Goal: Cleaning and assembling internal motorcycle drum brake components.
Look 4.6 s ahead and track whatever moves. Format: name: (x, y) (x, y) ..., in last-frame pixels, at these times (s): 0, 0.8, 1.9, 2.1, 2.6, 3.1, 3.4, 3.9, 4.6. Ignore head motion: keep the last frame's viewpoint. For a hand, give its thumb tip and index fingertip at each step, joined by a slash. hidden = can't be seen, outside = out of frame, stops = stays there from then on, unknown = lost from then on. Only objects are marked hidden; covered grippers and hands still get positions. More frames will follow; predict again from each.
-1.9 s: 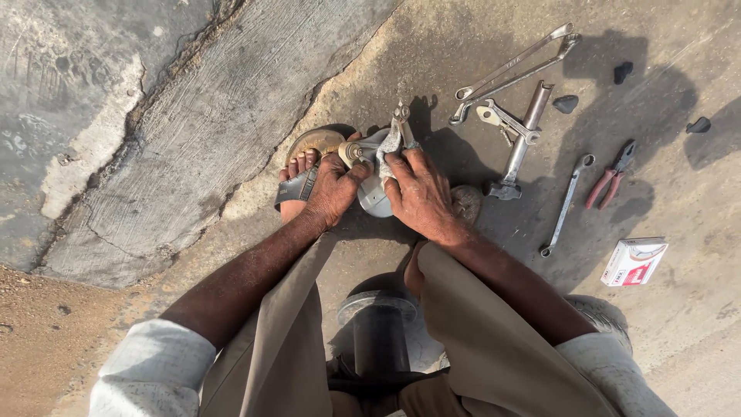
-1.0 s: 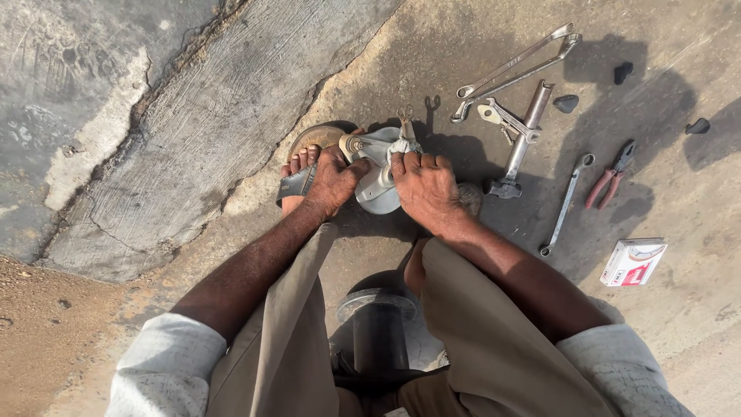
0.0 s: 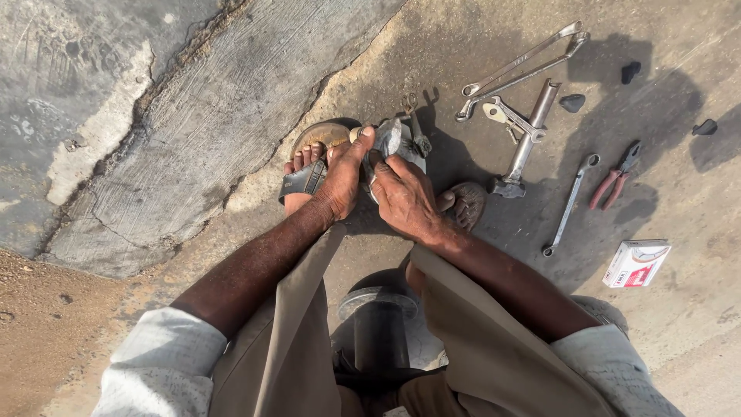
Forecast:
silver drum brake backing plate: (387, 160) (384, 173) (404, 159) (408, 167) (413, 173) (413, 171) (414, 179) (415, 186) (409, 184)
dirty white cleaning rag: (399, 145) (413, 168) (369, 162) (378, 167) (385, 175) (385, 171) (401, 186) (420, 191) (413, 188)
left hand: (369, 137)/(372, 152) (360, 135)/(366, 146) (371, 182)/(363, 176) (355, 160)/(349, 155) (361, 132)/(358, 121) (405, 141)/(393, 118) (423, 135)/(434, 122) (436, 143)/(450, 127) (432, 163)/(422, 139)
right hand: (375, 182)/(377, 165) (425, 190)/(430, 159) (388, 196)/(389, 171) (404, 203)/(410, 183) (408, 227)/(411, 209) (394, 183)/(406, 188) (405, 191)/(420, 195) (428, 212)/(439, 215) (422, 234)/(425, 228)

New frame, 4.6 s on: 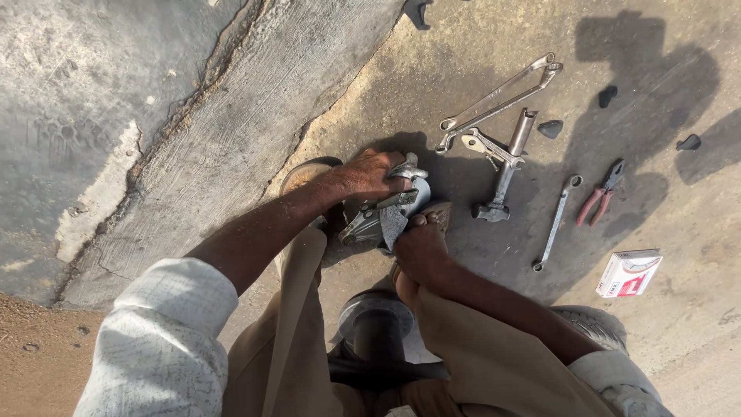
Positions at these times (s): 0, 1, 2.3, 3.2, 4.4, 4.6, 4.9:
silver drum brake backing plate: (391, 208) (390, 204) (369, 205) stops
dirty white cleaning rag: (396, 212) (400, 207) (380, 182) (394, 180) (399, 183) (377, 186) (381, 178)
left hand: (410, 189)/(402, 165) (383, 182)/(406, 163) (365, 192)/(361, 174) (365, 185)/(358, 165) (358, 186)/(348, 167) (356, 184)/(343, 156) (352, 185)/(346, 156)
right hand: (408, 256)/(411, 249) (428, 227)/(427, 217) (379, 186)/(377, 171) (390, 175)/(393, 162) (391, 162)/(397, 161) (379, 192)/(381, 165) (389, 192)/(385, 160)

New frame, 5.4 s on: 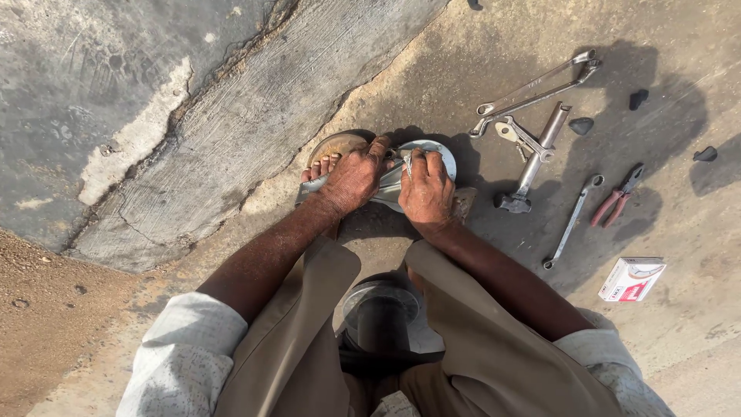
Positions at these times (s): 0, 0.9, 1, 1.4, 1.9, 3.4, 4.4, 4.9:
dirty white cleaning rag: (409, 161) (403, 162) (393, 160) (416, 170) (402, 152) (421, 163) (403, 155) (414, 155)
left hand: (391, 164)/(386, 139) (390, 148)/(389, 136) (388, 150)/(387, 141) (390, 150)/(388, 142) (394, 150)/(391, 146) (395, 152)/(390, 148) (391, 150)/(387, 149) (391, 156)/(384, 157)
right hand: (405, 171)/(415, 150) (396, 166)/(399, 144) (391, 173)/(395, 145) (419, 172)/(423, 152) (406, 174)/(408, 151) (425, 174)/(426, 157) (406, 159)/(403, 145) (416, 163)/(421, 151)

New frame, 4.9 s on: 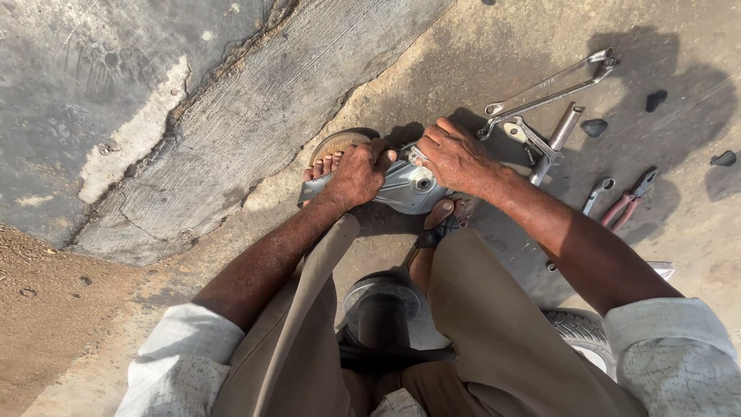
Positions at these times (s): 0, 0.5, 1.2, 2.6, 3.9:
dirty white cleaning rag: (417, 156) (435, 160) (464, 167) (444, 176) (420, 155)
right hand: (419, 164)/(424, 152) (435, 160)/(446, 157) (465, 146)/(468, 141) (435, 168)/(449, 162) (423, 158)/(430, 124)

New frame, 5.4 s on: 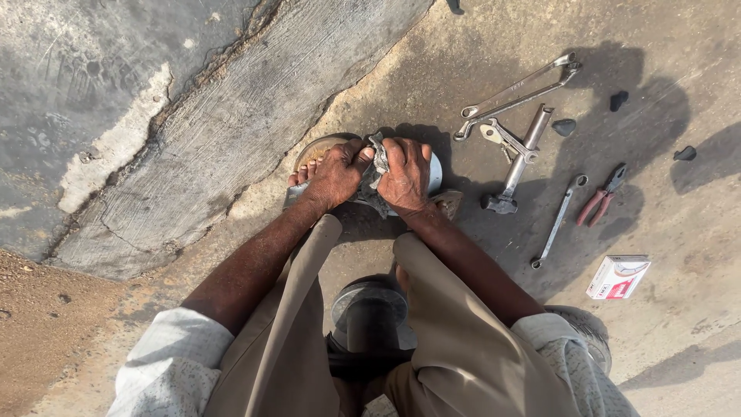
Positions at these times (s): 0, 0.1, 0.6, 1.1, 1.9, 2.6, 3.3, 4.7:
dirty white cleaning rag: (376, 170) (376, 169) (391, 134) (391, 163) (396, 134) (373, 161) (400, 167) (405, 167)
right hand: (392, 164)/(386, 137) (392, 162)/(387, 137) (403, 119)/(415, 97) (405, 168)/(391, 140) (400, 122)/(412, 106) (375, 155)/(380, 140) (412, 162)/(396, 143) (411, 174)/(413, 150)

